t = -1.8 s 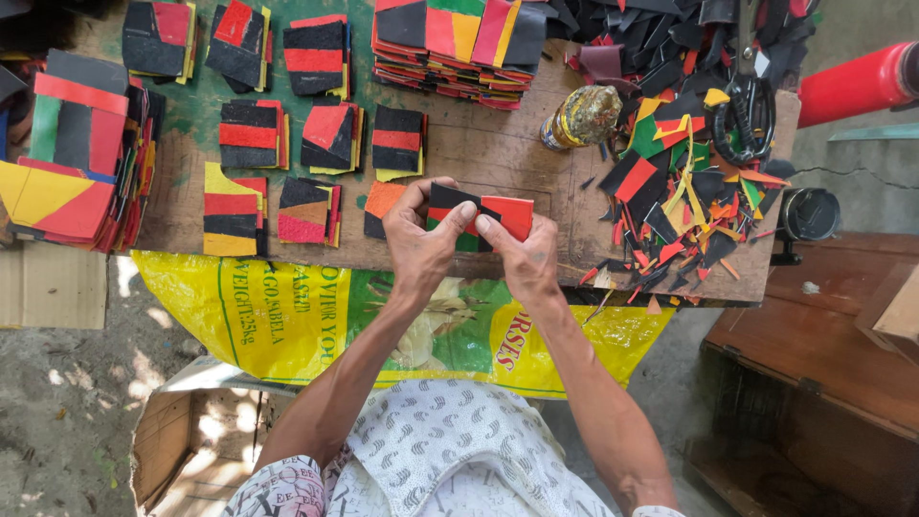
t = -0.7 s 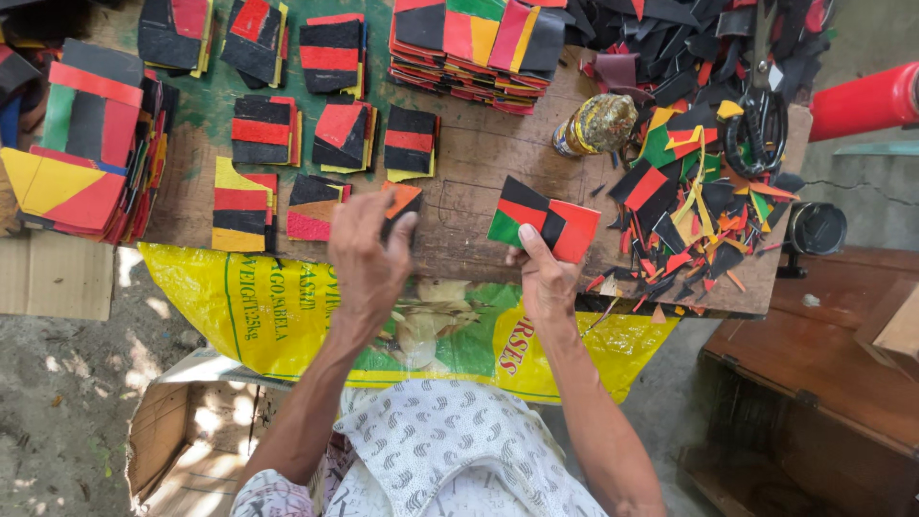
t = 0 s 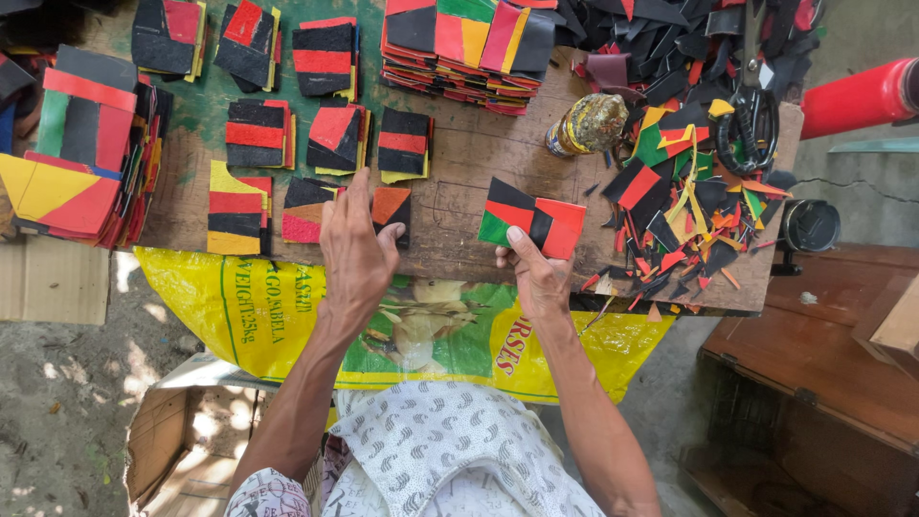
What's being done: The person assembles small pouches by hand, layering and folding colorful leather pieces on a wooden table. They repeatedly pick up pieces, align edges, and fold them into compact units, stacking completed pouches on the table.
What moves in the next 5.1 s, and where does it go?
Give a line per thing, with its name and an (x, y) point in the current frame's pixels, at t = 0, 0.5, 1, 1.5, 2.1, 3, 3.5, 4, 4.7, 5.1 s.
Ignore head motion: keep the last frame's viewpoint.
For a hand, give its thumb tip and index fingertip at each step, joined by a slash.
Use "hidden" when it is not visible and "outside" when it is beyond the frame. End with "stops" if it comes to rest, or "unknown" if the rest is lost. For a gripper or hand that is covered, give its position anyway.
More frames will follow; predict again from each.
red, black and green patchwork leather strip: (531, 220) (530, 217) (530, 219) (527, 218) (523, 216) (522, 217) (520, 221) (519, 222) (512, 233) (510, 234)
black and orange leather piece: (392, 213) (420, 226) (443, 210) stops
left hand: (395, 227)/(364, 168) (390, 249)/(405, 238) (449, 233)/(448, 218) (456, 229)/(458, 208) (457, 228)/(459, 206) (457, 226)/(458, 201) (465, 229)/(455, 202) (467, 229)/(460, 203) (468, 235)/(463, 191) (460, 222)/(459, 192)
right hand: (514, 233)/(519, 225) (513, 233)/(518, 223) (513, 228)/(515, 212) (502, 230)/(515, 208) (498, 228)/(502, 212) (495, 228)/(504, 212) (490, 232)/(503, 214) (488, 238)/(498, 219) (488, 222)/(484, 167) (488, 224)/(483, 166)

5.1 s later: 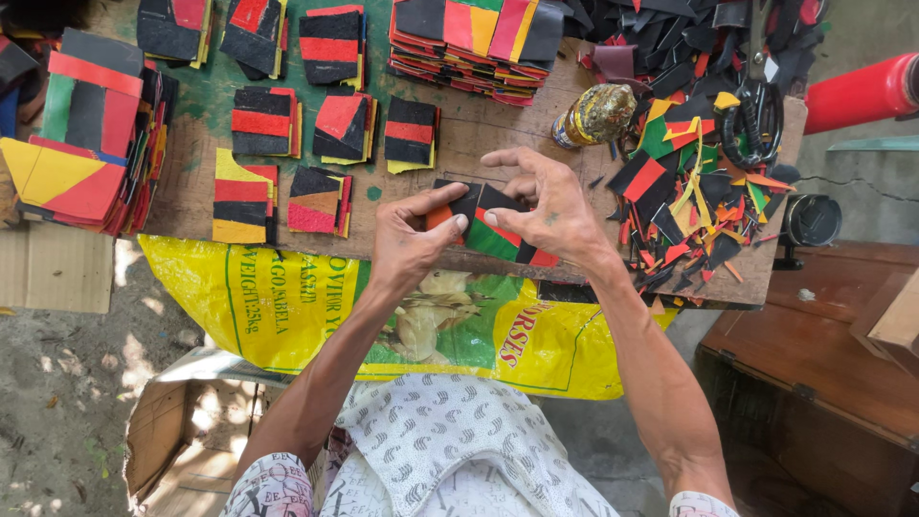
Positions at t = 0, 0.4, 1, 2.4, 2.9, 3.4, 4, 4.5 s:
red, black and green patchwork leather strip: (514, 231) (514, 234) (508, 238) (500, 239) (497, 239) (498, 243) (499, 234) (471, 240)
left hand: (464, 219)/(463, 189) (466, 222)/(463, 189) (467, 218)/(459, 188) (461, 202)/(453, 182) (467, 206)/(460, 201) (475, 211)/(452, 180) (473, 220)/(453, 183) (451, 220)/(440, 201)
right hand: (492, 221)/(488, 163) (488, 220)/(487, 167) (486, 218)/(490, 181) (482, 210)/(486, 180) (481, 214)/(482, 178) (486, 220)/(492, 171) (490, 215)/(503, 155) (458, 215)/(475, 171)

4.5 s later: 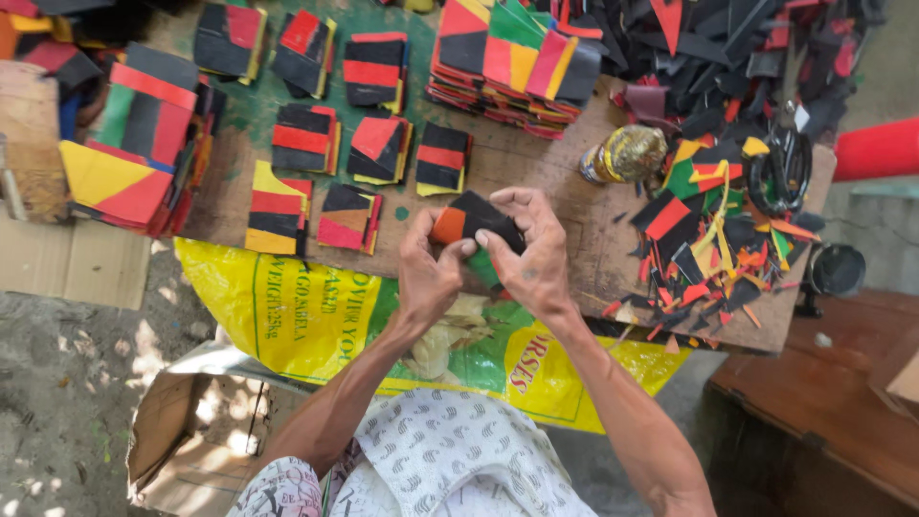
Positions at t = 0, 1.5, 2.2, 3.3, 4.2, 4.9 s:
red, black and green patchwork leather strip: (491, 258) (130, 119) stops
black and orange leather piece: (461, 220) (108, 194) stops
black leather piece with a red stripe: (441, 157) (441, 157) (441, 157) (458, 217) (520, 213) (516, 220)
left hand: (473, 237)/(462, 219) (268, 165)/(252, 135) (393, 203)/(402, 183) (419, 184)/(431, 156) (469, 229)/(464, 201) (466, 240)/(468, 186)
right hand: (480, 234)/(499, 192) (477, 205)/(488, 174) (428, 169)/(423, 124) (454, 235)/(449, 204) (510, 216)/(510, 206) (502, 227)/(506, 209)

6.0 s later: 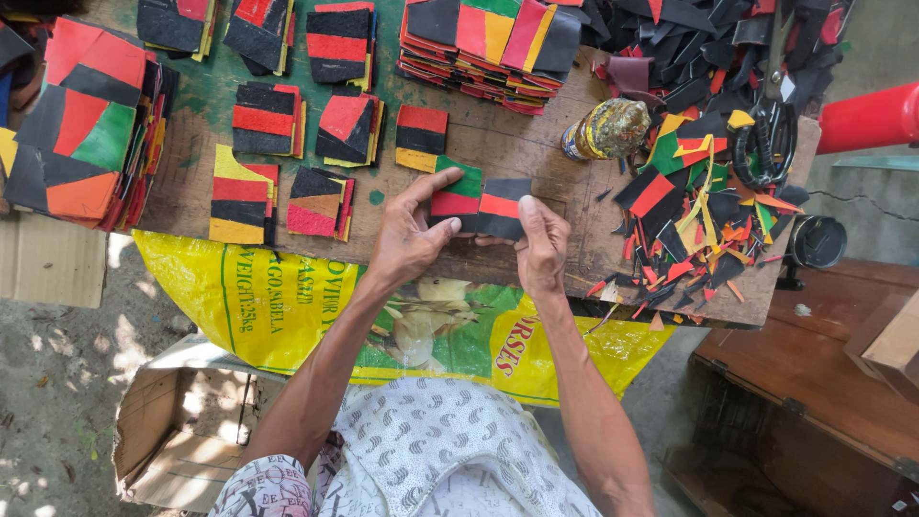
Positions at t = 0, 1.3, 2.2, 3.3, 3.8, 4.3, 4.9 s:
left hand: (456, 226)/(458, 171) (458, 224)/(458, 170) (469, 212)/(457, 176) stops
right hand: (530, 202)/(498, 198) (486, 224)/(495, 198) (489, 219)/(500, 203) stops

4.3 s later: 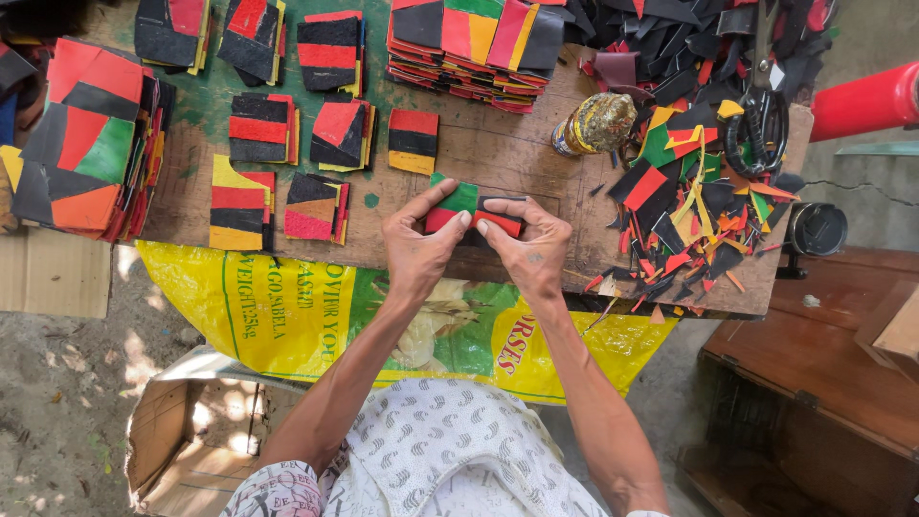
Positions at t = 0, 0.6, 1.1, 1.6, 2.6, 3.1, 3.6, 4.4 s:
left hand: (467, 215)/(452, 180) (466, 215)/(451, 183) (465, 208)/(454, 180) (468, 211)/(456, 187) (466, 216)/(461, 191) (465, 214)/(460, 192) (463, 215)/(444, 207) (469, 196)/(458, 195)
right hand: (482, 224)/(488, 203) (484, 217)/(493, 188) (486, 214)/(493, 193) (484, 215)/(493, 201) (488, 213)/(511, 185) (485, 213)/(513, 183) (476, 215)/(498, 182) (480, 225)/(505, 193)

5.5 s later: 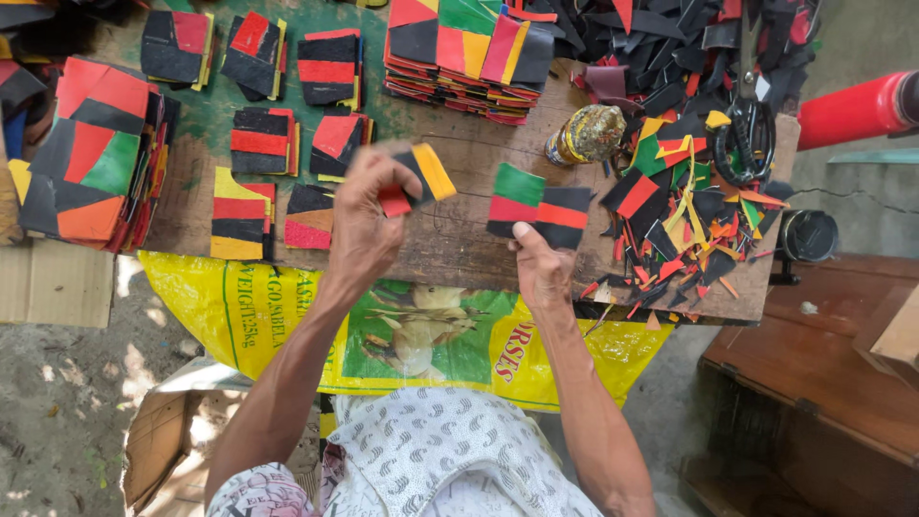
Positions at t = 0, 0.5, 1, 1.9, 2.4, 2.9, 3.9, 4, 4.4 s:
black leather piece with a red stripe: (563, 217) (551, 208) (542, 207) (541, 206) (538, 207) (540, 213) (514, 241) stops
green, red and black leather piece: (514, 201) (503, 198) (493, 194) (494, 192) (492, 196) (493, 197) (482, 216) stops
red, black and yellow striped leather piece: (415, 180) (439, 199) (444, 194) (447, 192) (444, 197) (444, 197) (434, 208) stops
left hand: (401, 209)/(412, 194) (444, 218)/(436, 187) (446, 219)/(440, 184) (453, 218)/(442, 181) (458, 209)/(449, 182) (460, 209)/(450, 181) (453, 222)/(441, 178) stops
right hand: (523, 231)/(544, 207) (499, 220)/(501, 207) (487, 218)/(500, 199) (480, 222)/(497, 201) (475, 224)/(488, 208) (476, 223)/(494, 205) (471, 222)/(471, 158) stops

